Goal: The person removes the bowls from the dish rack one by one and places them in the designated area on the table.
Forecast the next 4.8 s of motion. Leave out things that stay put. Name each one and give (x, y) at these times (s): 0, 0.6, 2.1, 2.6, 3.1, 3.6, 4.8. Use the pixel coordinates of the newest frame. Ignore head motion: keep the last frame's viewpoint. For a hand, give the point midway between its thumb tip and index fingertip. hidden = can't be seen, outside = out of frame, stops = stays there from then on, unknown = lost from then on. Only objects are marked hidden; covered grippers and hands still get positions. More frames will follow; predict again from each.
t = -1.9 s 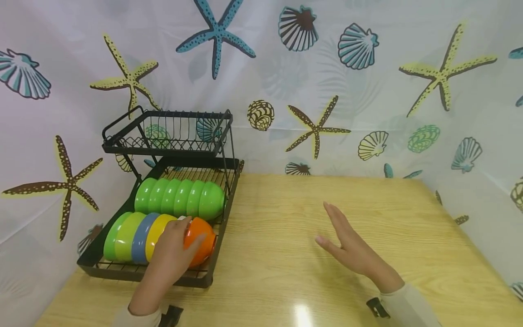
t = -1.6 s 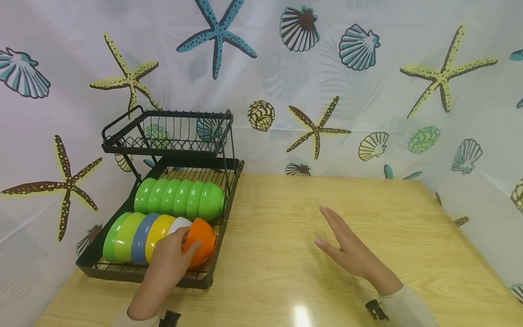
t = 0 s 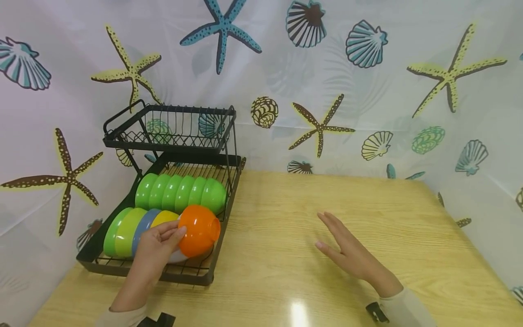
orange bowl: (199, 232) (206, 226) (281, 245) (288, 251) (293, 240) (309, 226) (315, 233)
left hand: (190, 221) (196, 216) (282, 251) (288, 262) (288, 254) (272, 243) (272, 249)

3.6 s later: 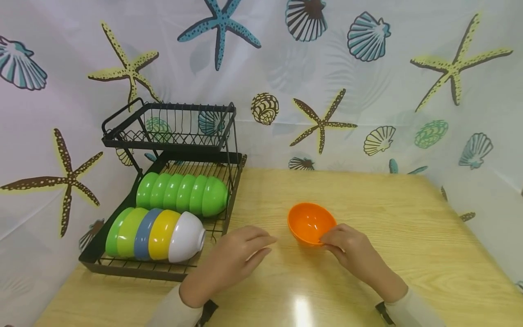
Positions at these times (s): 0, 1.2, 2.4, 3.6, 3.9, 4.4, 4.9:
orange bowl: (311, 224) (318, 230) stops
left hand: (274, 242) (274, 247) (237, 220) (190, 223) (184, 229) (187, 238) (189, 237)
right hand: (319, 242) (325, 247) (323, 240) (329, 232) stops

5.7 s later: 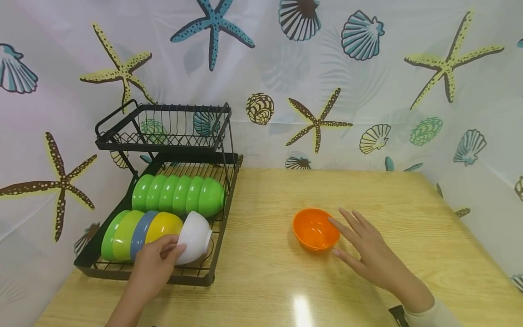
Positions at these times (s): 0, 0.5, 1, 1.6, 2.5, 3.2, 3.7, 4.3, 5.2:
white bowl: (195, 237) (201, 232) (220, 232) (259, 237) (287, 243) (299, 247) (300, 249) (310, 233) (318, 225)
left hand: (190, 238) (196, 232) (214, 237) (253, 248) (276, 254) (290, 259) (290, 265) (275, 236) (248, 226)
right hand: (329, 232) (327, 234) (325, 236) (319, 237) (315, 249) (318, 259) (318, 267) (321, 254) (325, 240)

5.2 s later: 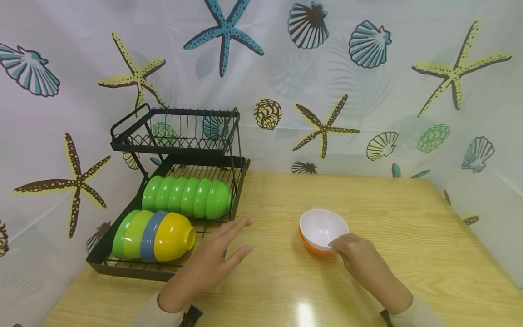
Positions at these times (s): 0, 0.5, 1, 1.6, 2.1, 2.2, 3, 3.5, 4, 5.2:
left hand: (254, 228) (252, 230) (252, 232) (251, 231) (215, 215) (206, 214) (179, 220) (175, 224) stops

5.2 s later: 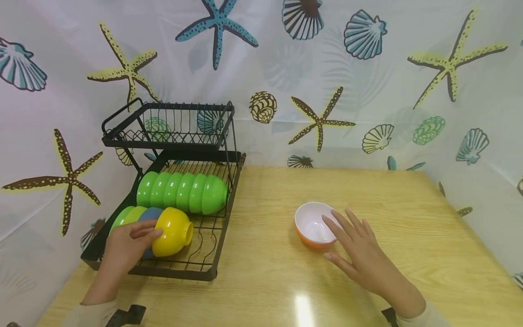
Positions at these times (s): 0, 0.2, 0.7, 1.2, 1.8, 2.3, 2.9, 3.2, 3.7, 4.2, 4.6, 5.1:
yellow bowl: (172, 232) (172, 231) (173, 231) (178, 229) (183, 224) (198, 223) (234, 229) (248, 229) (273, 229) (289, 243) (293, 249) (298, 254)
left hand: (167, 222) (167, 222) (167, 221) (170, 217) (173, 215) (189, 219) (223, 232) (240, 236) (267, 241) (282, 255) (286, 261) (288, 266)
right hand: (322, 233) (322, 233) (321, 235) (320, 237) (319, 238) (319, 238) (319, 238) (318, 237) (317, 239) (313, 248) (311, 260) (315, 272)

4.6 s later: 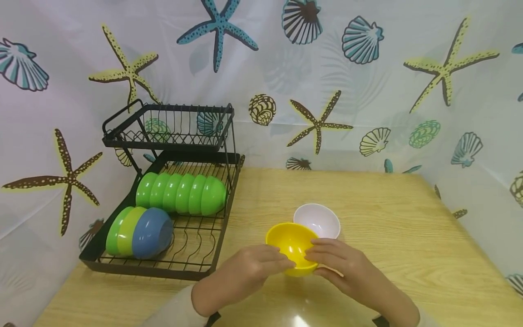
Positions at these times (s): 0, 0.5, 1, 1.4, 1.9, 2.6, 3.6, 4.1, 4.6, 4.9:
yellow bowl: (293, 248) (297, 254) (303, 237) (315, 223) stops
blue bowl: (153, 233) (153, 233) (153, 233) (153, 233) (153, 233) (153, 233) (153, 233) (153, 233) (162, 225) (161, 226)
left hand: (285, 261) (287, 266) (288, 254) (271, 243) (260, 238) (259, 237) (238, 222) (185, 205) (161, 211) (158, 219)
right hand: (309, 260) (314, 271) (319, 256) (326, 243) (325, 237) (328, 236) (318, 233) (323, 230) (323, 233) (323, 235)

